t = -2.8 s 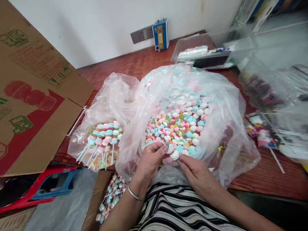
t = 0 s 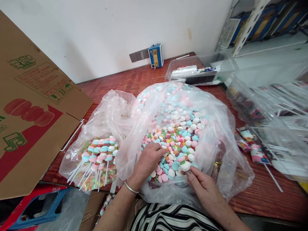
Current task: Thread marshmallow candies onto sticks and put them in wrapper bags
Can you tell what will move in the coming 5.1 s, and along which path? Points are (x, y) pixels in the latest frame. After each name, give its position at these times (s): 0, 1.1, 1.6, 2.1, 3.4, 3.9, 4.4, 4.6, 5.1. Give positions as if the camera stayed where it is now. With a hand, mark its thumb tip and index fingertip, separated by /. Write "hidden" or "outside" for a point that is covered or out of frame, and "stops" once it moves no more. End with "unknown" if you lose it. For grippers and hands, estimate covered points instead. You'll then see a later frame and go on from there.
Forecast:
marshmallow skewer with white ends: (183, 163) (176, 167) (176, 167) (175, 165) (175, 161) (134, 154) (93, 147) stops
white skewer stick: hidden hidden hidden hidden hidden hidden hidden (195, 186) (191, 171)
white marshmallow: hidden (163, 150) (167, 152) (169, 154) (159, 154) hidden hidden hidden hidden
left hand: (162, 154)/(167, 153) (165, 153)/(162, 145) (168, 155)/(168, 149) (169, 157)/(170, 150) (164, 149)/(169, 154) unknown
right hand: (186, 172)/(188, 182) (182, 176)/(181, 186) (180, 176)/(183, 188) (178, 173)/(180, 184) (175, 182)/(168, 172) (237, 176)/(229, 174) (197, 183)/(195, 185) (230, 186)/(210, 176) (233, 186)/(216, 173)

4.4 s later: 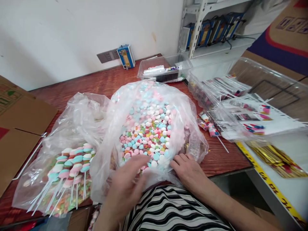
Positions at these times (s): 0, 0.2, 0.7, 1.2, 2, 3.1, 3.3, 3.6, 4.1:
white skewer stick: hidden (173, 168) (165, 155) (156, 151) (172, 148) (156, 147) stops
left hand: (142, 172)/(146, 160) (158, 180)/(156, 190) (153, 155)/(157, 147) (147, 157)/(152, 151) (132, 145)/(135, 143) (130, 137)/(130, 136) (128, 138)/(129, 137) (131, 135)/(129, 135) (128, 139)/(128, 138)
right hand: (175, 165)/(174, 168) (197, 159)/(184, 156) (197, 157)/(185, 151) unknown

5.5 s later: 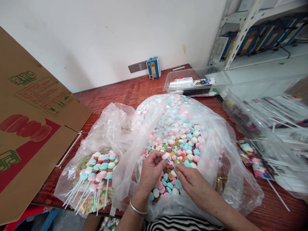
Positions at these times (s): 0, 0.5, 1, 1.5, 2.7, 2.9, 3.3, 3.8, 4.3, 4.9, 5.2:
white skewer stick: (172, 164) (176, 167) (183, 169) (176, 172) (180, 169) (180, 169) (178, 171) (178, 169) (177, 172) stops
pink marshmallow: (166, 156) (175, 167) (180, 165) (174, 171) (178, 168) (178, 168) (176, 170) (177, 168) (175, 172) stops
orange gummy candy: hidden hidden hidden hidden hidden hidden (164, 163) (171, 173) (166, 165) (167, 166) (170, 165)
left hand: (168, 160)/(166, 155) (173, 176)/(177, 165) (155, 167)/(158, 168) (165, 163)/(165, 164) (167, 168)/(170, 169) (169, 171)/(173, 169) (167, 163)/(164, 162) (173, 171)/(169, 162) (169, 165)/(166, 162) (170, 166)/(167, 163) (171, 166)/(170, 163)
right hand: (176, 169)/(172, 175) (177, 169)/(174, 175) (187, 173)/(187, 181) (183, 178)/(184, 187) (187, 175)/(187, 182) (187, 175)/(186, 181) (185, 177)/(186, 186) (183, 174)/(181, 181) (182, 176)/(181, 184) stops

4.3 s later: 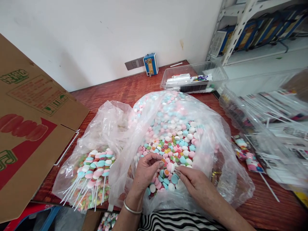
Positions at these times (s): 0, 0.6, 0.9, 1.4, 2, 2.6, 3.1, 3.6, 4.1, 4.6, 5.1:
white skewer stick: (172, 168) (172, 167) (172, 167) (173, 168) (175, 165) (179, 162) (180, 161) (180, 162) (180, 161) (179, 162) (177, 164)
pink marshmallow: (171, 167) (171, 167) (172, 167) (173, 168) (174, 165) (179, 162) (180, 161) (180, 162) (180, 161) (179, 162) (177, 164)
orange gummy candy: (162, 162) (163, 162) (165, 161) (167, 163) (170, 160) hidden hidden hidden hidden hidden hidden
left hand: (164, 162)/(162, 159) (166, 162)/(163, 159) (166, 162)/(165, 159) (168, 163)/(169, 162) (168, 155)/(170, 157) (160, 153)/(162, 152) (152, 150)/(156, 151) unknown
right hand: (177, 172)/(176, 179) (178, 172)/(177, 179) (178, 174)/(176, 180) (177, 172)/(174, 177) (179, 170)/(178, 178) (180, 165)/(180, 174) (182, 165)/(183, 173) (181, 166)/(184, 173) (181, 166)/(184, 174) (181, 166)/(184, 174) (178, 168)/(180, 177)

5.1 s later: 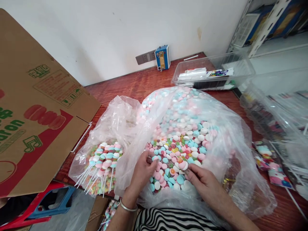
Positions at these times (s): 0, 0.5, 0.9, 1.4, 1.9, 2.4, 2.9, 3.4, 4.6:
white skewer stick: (184, 166) (175, 167) (176, 168) (177, 168) (179, 168) (178, 170) (182, 171) (185, 162) (178, 173)
pink marshmallow: (184, 166) (177, 170) (178, 170) (178, 169) (178, 169) (178, 169) (184, 172) (185, 163) (179, 174)
pink marshmallow: (150, 159) (163, 151) (164, 152) (168, 154) (175, 166) (176, 166) (180, 163) (183, 161) (176, 172)
left hand: (158, 159)/(156, 159) (164, 153)/(162, 148) (167, 155)/(164, 148) (170, 158)/(170, 152) (174, 164)/(178, 158) (166, 151)/(173, 149) (177, 158)/(187, 161) (150, 158)/(153, 161) (165, 162)/(164, 156)
right hand: (185, 170)/(187, 179) (180, 175)/(178, 182) (180, 174)/(179, 183) (179, 172)/(178, 184) (178, 169)/(178, 179) (184, 177)/(183, 181) (183, 176)/(178, 177) (186, 169)/(189, 179) (183, 179)/(184, 187)

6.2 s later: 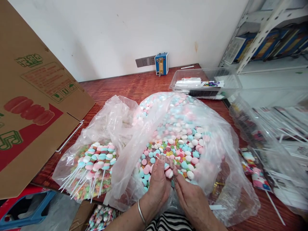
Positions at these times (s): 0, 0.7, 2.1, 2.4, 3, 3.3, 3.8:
white skewer stick: (169, 173) (182, 162) (180, 163) (180, 164) (182, 162) (182, 159) (178, 169)
pink marshmallow: (169, 174) (183, 164) (182, 165) (182, 165) (182, 161) (183, 160) (180, 172)
pink marshmallow: (168, 172) (181, 161) (179, 163) (179, 163) (179, 159) (181, 158) (178, 169)
blue marshmallow: hidden hidden hidden hidden (173, 165) (170, 156) (163, 149)
right hand: (177, 181)/(169, 171) (183, 168)/(182, 175) (182, 169)/(182, 176) (181, 169)/(182, 176) (177, 167)/(176, 165) (184, 166)/(182, 172) (183, 176)/(183, 187)

